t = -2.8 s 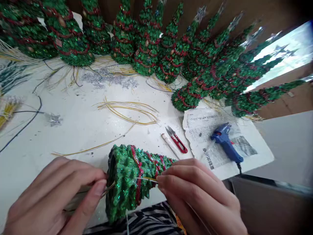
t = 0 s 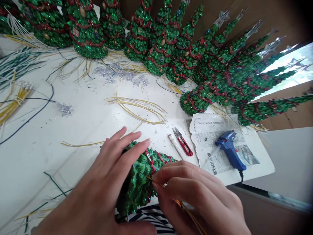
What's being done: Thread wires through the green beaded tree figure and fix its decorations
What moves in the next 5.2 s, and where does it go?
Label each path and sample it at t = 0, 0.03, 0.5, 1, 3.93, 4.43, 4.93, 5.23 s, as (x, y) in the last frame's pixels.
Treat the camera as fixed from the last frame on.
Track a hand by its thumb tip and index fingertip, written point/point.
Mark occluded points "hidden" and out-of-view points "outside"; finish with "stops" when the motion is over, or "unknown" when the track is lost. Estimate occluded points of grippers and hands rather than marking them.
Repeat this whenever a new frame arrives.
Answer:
green glitter tree figure with red garland: (144, 175) (144, 175) (149, 174) (151, 175) (127, 175) (128, 183) (133, 181) (135, 180)
yellow and white wire pair: (182, 205) (181, 205) (164, 190) (166, 192) hidden (187, 191) (181, 194) (151, 179)
left hand: (152, 195)/(145, 143) (153, 194)/(148, 144) (142, 186)/(149, 156) (142, 185)/(150, 156) unknown
right hand: (153, 188)/(157, 206) (152, 190)/(157, 209) (130, 222)/(150, 214) (159, 186)/(163, 211) unknown

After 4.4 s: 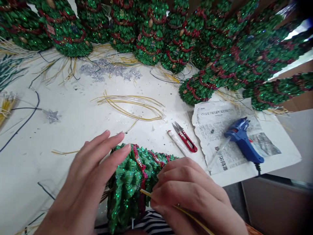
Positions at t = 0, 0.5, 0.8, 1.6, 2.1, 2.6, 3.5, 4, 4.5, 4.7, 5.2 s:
green glitter tree figure with red garland: (136, 180) (141, 177) (142, 177) (146, 177) (149, 178) (151, 176) (153, 176) (153, 175) (149, 169) (148, 167) (142, 166)
yellow and white wire pair: (180, 209) (173, 213) (139, 191) (170, 218) (172, 207) (173, 204) (139, 190) (152, 203) (169, 221) (167, 223) (165, 221)
left hand: (139, 213)/(127, 151) (141, 198)/(135, 153) (142, 200)/(136, 158) (142, 194)/(136, 159) (139, 191)/(136, 160) (140, 191)/(134, 159) (139, 187)/(134, 158) (141, 194)/(135, 158) (91, 177)/(104, 169) (113, 178)/(125, 180) (124, 176)/(120, 193)
right hand: (152, 197)/(150, 203) (151, 189)/(137, 206) (144, 194)/(137, 201) (146, 186)/(133, 200) (147, 185)/(136, 197) (151, 191)/(146, 195) (149, 184)/(142, 200) (144, 188)/(137, 200) (144, 192)/(137, 201) (142, 194)/(134, 184) (138, 195)/(132, 182)

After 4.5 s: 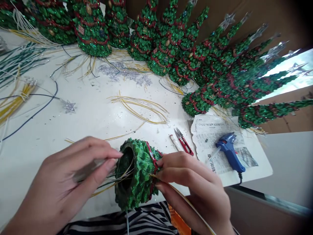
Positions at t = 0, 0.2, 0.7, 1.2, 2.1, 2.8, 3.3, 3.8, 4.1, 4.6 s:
yellow and white wire pair: (183, 198) (182, 200) (179, 199) (180, 194) (178, 202) (179, 195) (176, 194) (174, 197) (171, 196) (184, 198)
left hand: (111, 164)/(123, 158) (130, 166)/(138, 171) (136, 167)/(130, 184) (134, 168)/(132, 184) unknown
right hand: (160, 178)/(157, 184) (157, 180)/(155, 170) (154, 181)/(152, 169) (149, 201)/(148, 167) (159, 186)/(157, 187) (158, 182)/(154, 183) (159, 179)/(157, 182) (152, 180)/(153, 164) (137, 198)/(147, 155) (165, 189)/(159, 187)

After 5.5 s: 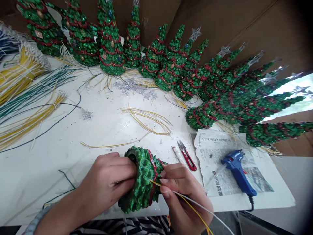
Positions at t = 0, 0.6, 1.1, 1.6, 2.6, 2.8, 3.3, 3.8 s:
yellow and white wire pair: (186, 200) (184, 198) (183, 202) (180, 198) (173, 193) (168, 192) (174, 195) (179, 203)
left hand: (135, 169)/(130, 187) (132, 169)/(131, 189) (131, 171)/(131, 189) (129, 173)/(130, 178) (128, 183)/(140, 188) (136, 177)/(140, 187) (141, 179)/(143, 190) (141, 179)/(143, 184)
right hand: (164, 185)/(160, 187) (164, 186)/(159, 187) (160, 187)/(157, 189) (161, 183)/(157, 188) (169, 186)/(165, 189) (158, 184)/(154, 187) (157, 185)/(153, 186) (158, 186)/(153, 185)

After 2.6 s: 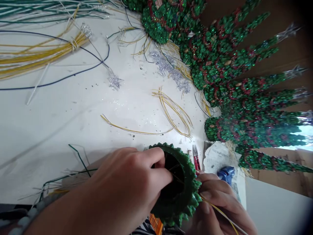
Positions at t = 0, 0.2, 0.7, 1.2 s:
yellow and white wire pair: (220, 211) (222, 214) (225, 216) (225, 224)
left hand: (153, 180)/(167, 189) (165, 176)/(170, 190) (175, 182)/(183, 199) (177, 183)/(174, 187)
right hand: (201, 196)/(198, 199) (200, 196)/(197, 199) (196, 195)/(198, 198) (204, 200)/(205, 201)

